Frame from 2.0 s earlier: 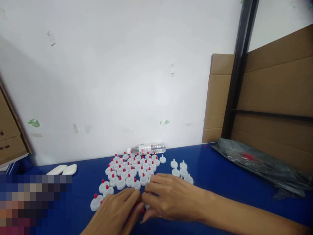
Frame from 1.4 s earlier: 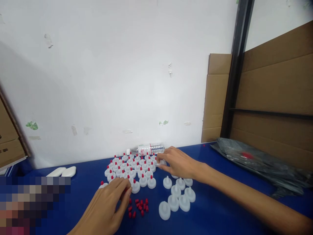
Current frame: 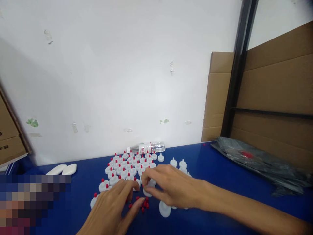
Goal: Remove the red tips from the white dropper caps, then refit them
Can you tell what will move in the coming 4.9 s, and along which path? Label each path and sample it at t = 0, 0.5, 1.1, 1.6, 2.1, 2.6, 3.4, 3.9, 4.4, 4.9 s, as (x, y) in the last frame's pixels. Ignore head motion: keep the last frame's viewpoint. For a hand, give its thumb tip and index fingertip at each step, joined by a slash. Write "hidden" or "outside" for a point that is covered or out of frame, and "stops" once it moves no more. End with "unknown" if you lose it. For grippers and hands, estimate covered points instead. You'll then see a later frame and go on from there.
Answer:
white dropper cap: (149, 187) (144, 198) (157, 173) (164, 160) (165, 165) stops
white dropper cap: hidden hidden hidden hidden hidden (153, 154) (136, 174) (160, 155) (159, 158) (158, 163)
left hand: (139, 198)/(139, 194) (132, 198)/(135, 205) (136, 196)/(136, 209) (131, 181)/(127, 192) (129, 187)/(134, 185) (135, 189)/(140, 189) (126, 180)/(124, 199) (135, 189)/(131, 201) (136, 192)/(133, 201) (137, 197)/(135, 204)
right hand: (149, 191)/(144, 188) (140, 220)/(144, 207) (142, 204)/(146, 207) (159, 161)/(163, 162) (155, 156)/(155, 157) (148, 153)/(153, 152) (145, 174)/(147, 183) (158, 162)/(157, 162) (161, 166)/(152, 156) (154, 163)/(155, 160)

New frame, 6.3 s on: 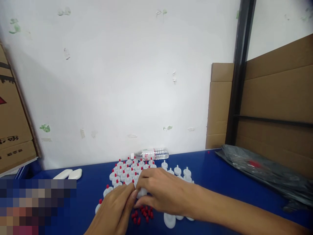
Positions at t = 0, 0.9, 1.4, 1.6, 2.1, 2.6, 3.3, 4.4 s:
white dropper cap: (141, 192) (172, 154) (173, 167) stops
white dropper cap: hidden hidden (154, 167) (154, 167) (156, 164) (143, 187) (139, 190) (175, 162)
left hand: (136, 195)/(138, 205) (142, 200)/(141, 207) (142, 206)/(142, 213) (141, 211)/(144, 214) (141, 202)/(145, 198) (139, 195)/(135, 201) (138, 178)/(133, 195) (140, 203)/(143, 208)
right hand: (136, 208)/(141, 198) (167, 156)/(168, 151) (168, 161)/(168, 157) (159, 162)/(158, 161) (154, 165)/(155, 165) (146, 200)/(142, 189) (141, 179)/(144, 189) (171, 158)/(170, 155)

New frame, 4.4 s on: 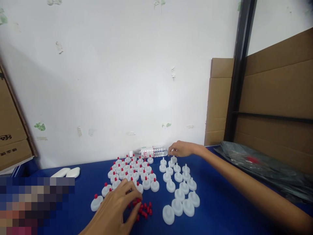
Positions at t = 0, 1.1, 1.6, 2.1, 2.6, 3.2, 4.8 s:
white dropper cap: (150, 160) (153, 163) (143, 189) (160, 158) (172, 136) (179, 162) (179, 162)
white dropper cap: hidden hidden hidden hidden (115, 184) (107, 191) (172, 197)
left hand: (138, 201)/(141, 206) (136, 192)/(140, 198) (137, 191)/(134, 198) (138, 188)/(131, 205) (139, 195)/(133, 208) (113, 178)/(108, 190) (138, 211)/(140, 225)
right hand: (169, 155)/(168, 152) (152, 164)/(154, 166) (144, 197)/(145, 193) (144, 193)/(146, 202) (168, 141)/(167, 140) (184, 156)/(177, 157) (173, 202)/(167, 198)

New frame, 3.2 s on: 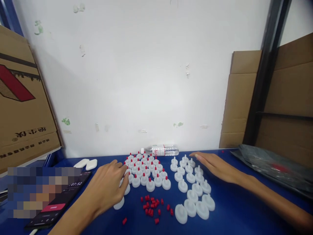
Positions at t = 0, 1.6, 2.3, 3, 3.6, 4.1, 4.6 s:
white dropper cap: (124, 182) (189, 196) (205, 157) (202, 164) stops
white dropper cap: (119, 203) (119, 203) (122, 201) (125, 199) (180, 222) (183, 215) (215, 156)
left hand: (128, 171)/(124, 181) (154, 205)/(156, 218) (140, 179)/(142, 180) (126, 183)/(120, 196) unknown
right hand: (198, 156)/(190, 156) (188, 201)/(181, 197) (202, 156)/(202, 156) (201, 153)/(200, 158) outside/(169, 212) (178, 219)/(176, 201) (212, 155)/(210, 155)

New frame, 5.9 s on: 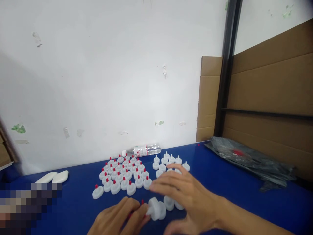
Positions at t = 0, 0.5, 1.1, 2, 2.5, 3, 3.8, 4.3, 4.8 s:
white dropper cap: (154, 208) (168, 176) (188, 155) (187, 164) stops
white dropper cap: (98, 192) (98, 192) hidden hidden (158, 226) (178, 156) (185, 157) (183, 159) (183, 159)
white dropper cap: (115, 188) (115, 188) (115, 188) (115, 188) (115, 188) (115, 188) (115, 188) (116, 187) (151, 202)
small red tip: (114, 182) (114, 182) (114, 182) (114, 182) (114, 182) hidden hidden hidden (142, 208)
right hand: (162, 225)/(152, 190) (168, 181)/(164, 176) (186, 152)/(188, 154) (181, 148)/(182, 153) outside/(147, 217) (176, 160)/(172, 155) (182, 153)/(184, 154) (182, 148)/(184, 156) (163, 220)/(154, 181)

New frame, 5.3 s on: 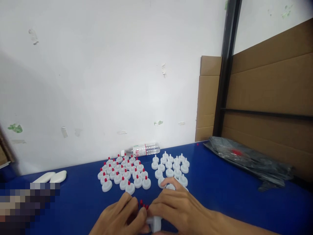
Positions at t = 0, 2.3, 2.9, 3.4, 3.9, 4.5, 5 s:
white dropper cap: (155, 223) (189, 160) stops
white dropper cap: (130, 189) (156, 213) (156, 223) (183, 146) (190, 151) (186, 155) (186, 155)
right hand: outside/(147, 216) (152, 234)/(147, 206) outside/(149, 218) (181, 148)/(180, 145) (186, 149)/(188, 148) (183, 151)/(185, 151) (184, 145)/(183, 150)

